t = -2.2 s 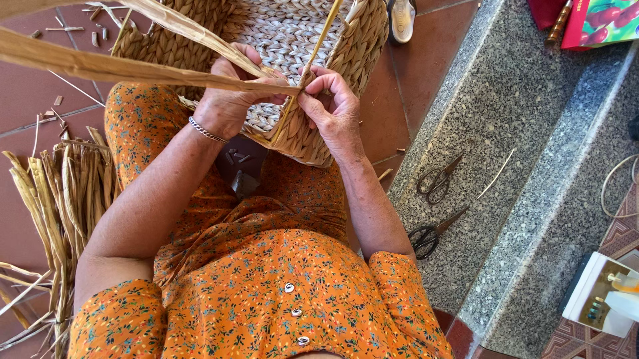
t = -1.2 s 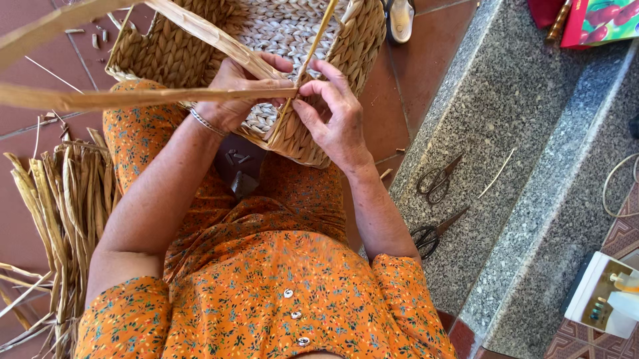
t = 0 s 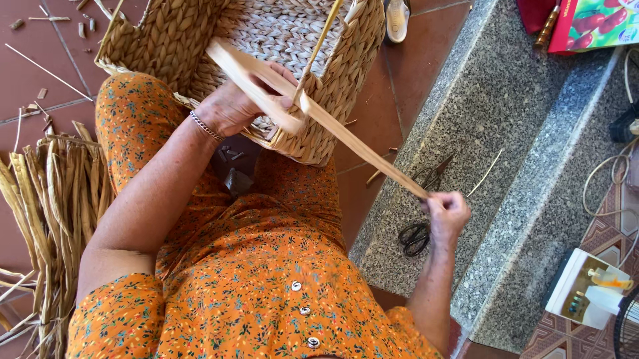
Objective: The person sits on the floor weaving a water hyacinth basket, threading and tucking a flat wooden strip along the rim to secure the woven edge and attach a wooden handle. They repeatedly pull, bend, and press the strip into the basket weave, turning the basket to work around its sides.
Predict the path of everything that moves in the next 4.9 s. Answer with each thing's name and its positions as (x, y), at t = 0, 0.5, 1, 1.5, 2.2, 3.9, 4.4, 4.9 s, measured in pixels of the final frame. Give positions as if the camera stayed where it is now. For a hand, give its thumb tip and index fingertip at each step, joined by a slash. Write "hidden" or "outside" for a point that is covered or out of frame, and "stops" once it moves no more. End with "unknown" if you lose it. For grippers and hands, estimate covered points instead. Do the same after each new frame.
long flat tan weaving strip: (308, 106) (360, 191) (325, 148) (314, 154) (260, 119) (93, 44) (172, 29) (206, 19)
left hand: (289, 105)/(293, 87) (284, 102)/(287, 92) (285, 105)/(279, 95) (288, 109)/(285, 84) (268, 74)/(267, 67) outside (265, 87)/(251, 68) (285, 98)/(266, 70)
right hand: (434, 197)/(434, 198) (426, 277)/(434, 278) (334, 148)/(329, 138) (315, 155)/(318, 171) (290, 93)/(308, 63) (298, 107)/(308, 93) (297, 104)/(309, 96) (298, 105)/(308, 100)

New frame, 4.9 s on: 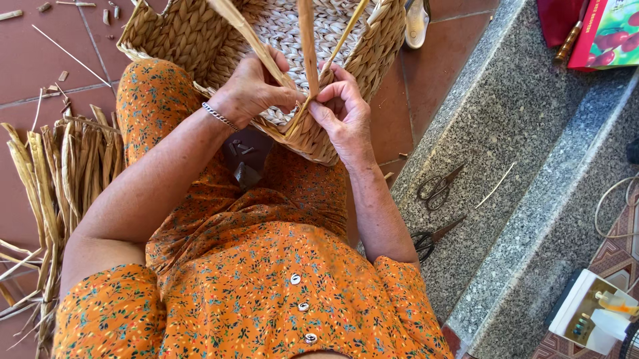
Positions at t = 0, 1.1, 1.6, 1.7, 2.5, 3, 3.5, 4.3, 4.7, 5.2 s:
long flat tan weaving strip: (228, 12) (189, 13) (243, 33) (272, 57) (357, 199) (330, 152) (315, 153) (278, 125) (101, 50) hidden
left hand: (300, 96)/(283, 67) (305, 87)/(299, 86) (309, 101)/(305, 87) (307, 100)/(304, 83) (299, 113)/(299, 104) (303, 106)/(292, 108) (303, 116)/(301, 112) (270, 88)/(281, 102) (80, 25)/(103, 29) unknown
right hand: (312, 103)/(322, 99) (326, 120)/(333, 123) (346, 149)/(353, 142) (362, 174)/(366, 167) (401, 286)/(413, 289) (334, 154)/(334, 146) (311, 155)/(319, 169) (296, 97)/(333, 51) (302, 97)/(328, 69) (308, 122)/(329, 72)

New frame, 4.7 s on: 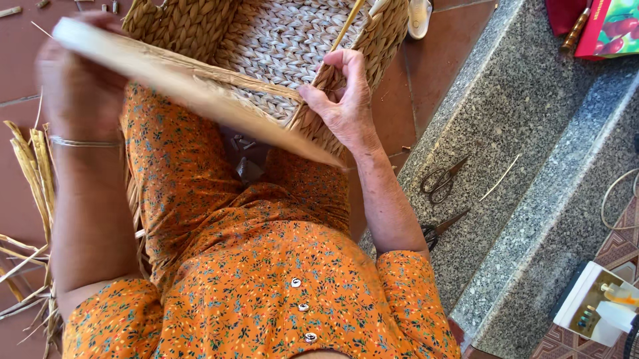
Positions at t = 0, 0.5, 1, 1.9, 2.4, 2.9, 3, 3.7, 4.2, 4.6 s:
long flat tan weaving strip: (100, 45) hidden hidden (169, 13) (259, 14) (179, 20) (179, 10) (347, 154) (364, 191) (319, 151)
right hand: (303, 90)/(329, 61) (310, 115)/(331, 64) (309, 114)/(328, 64) (305, 112)/(330, 65) (308, 110)/(321, 101) (311, 115)/(316, 110) (316, 116)/(320, 116) (437, 230)/(438, 233) (426, 258)/(437, 260) (327, 143)/(331, 133)

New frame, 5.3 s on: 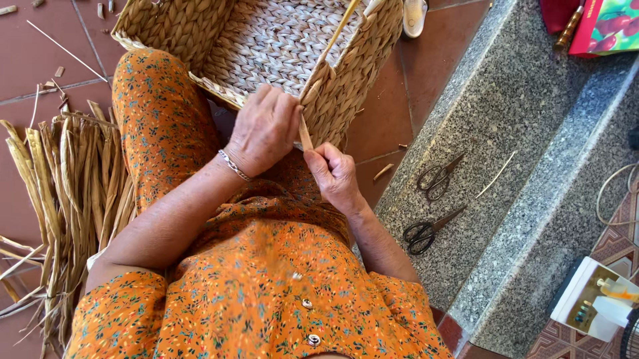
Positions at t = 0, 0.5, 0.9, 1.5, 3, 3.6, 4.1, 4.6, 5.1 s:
long flat tan weaving strip: (308, 143) (295, 168) (254, 76) (73, 28) hidden (145, 24) (170, 26) (157, 25) (198, 27)
left hand: (299, 109)/(291, 108) (298, 123)/(298, 110) (254, 61)/(253, 63) outside unknown
right hand: (310, 156)/(314, 166) (314, 157)/(304, 163) (292, 105)/(290, 90) (297, 115)/(293, 81) (290, 137)/(298, 115) (292, 137)/(299, 113) (291, 135)/(300, 111) (300, 119)/(305, 107) (359, 156)/(357, 159)

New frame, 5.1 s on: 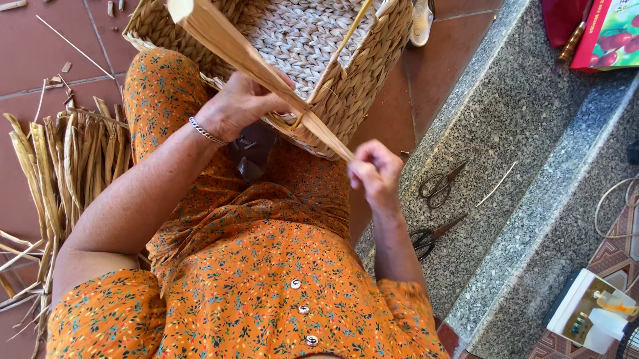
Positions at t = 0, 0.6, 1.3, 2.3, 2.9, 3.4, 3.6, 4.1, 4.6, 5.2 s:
long flat tan weaving strip: (210, 28) (347, 163) (331, 161) (317, 156) (159, 121) (93, 97) (87, 96) (81, 90) (137, 65) (156, 53)
left hand: (289, 104)/(292, 91) (294, 115)/(301, 106) (304, 122)/(295, 115) (298, 149)/(294, 102) (187, 104)/(208, 109) outside/(4, 66) outside/(3, 58) (10, 39)/(14, 44) (243, 95)/(230, 75) (283, 110)/(278, 97)
right hand: (363, 161)/(361, 163) (428, 248)/(431, 254) (345, 161)/(340, 150) (313, 166)/(322, 182) (300, 117)/(297, 105) (294, 142)/(306, 120) (296, 136)/(304, 125) (295, 135)/(307, 116) (302, 136)/(309, 116) (303, 136)/(307, 116)

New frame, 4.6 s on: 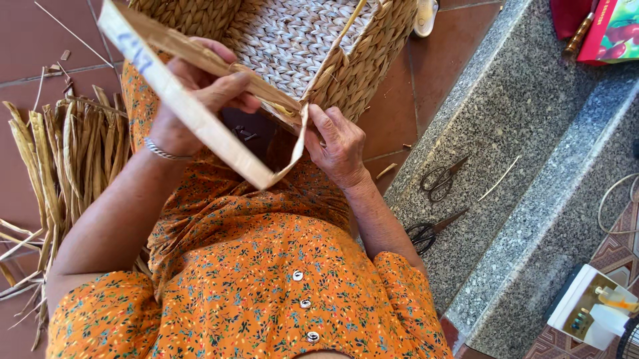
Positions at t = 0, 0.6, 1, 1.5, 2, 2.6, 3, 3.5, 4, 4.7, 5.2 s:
long flat tan weaving strip: (135, 50) (154, 38) (176, 23) (146, 18) (138, 34) (153, 32) (155, 28) (246, 60) (355, 182) (316, 140) (302, 154)
left hand: (243, 82)/(230, 62) (284, 99)/(279, 85) (294, 104)/(288, 90) (291, 102)/(286, 94) (291, 98)/(288, 92) (290, 93)/(293, 92) (281, 83)/(286, 81) (289, 99)/(292, 89) (290, 112)/(297, 104) (302, 107)/(294, 106) (299, 116)/(294, 110)
right hand: (303, 126)/(310, 105) (303, 126)/(308, 105) (304, 121)/(309, 103) (300, 115)/(304, 110) (302, 112)/(306, 110) (303, 112)/(307, 112) (310, 115)/(314, 113) (402, 200)/(400, 203) (414, 256)/(415, 266) (323, 146)/(324, 143) (298, 160)/(310, 174)

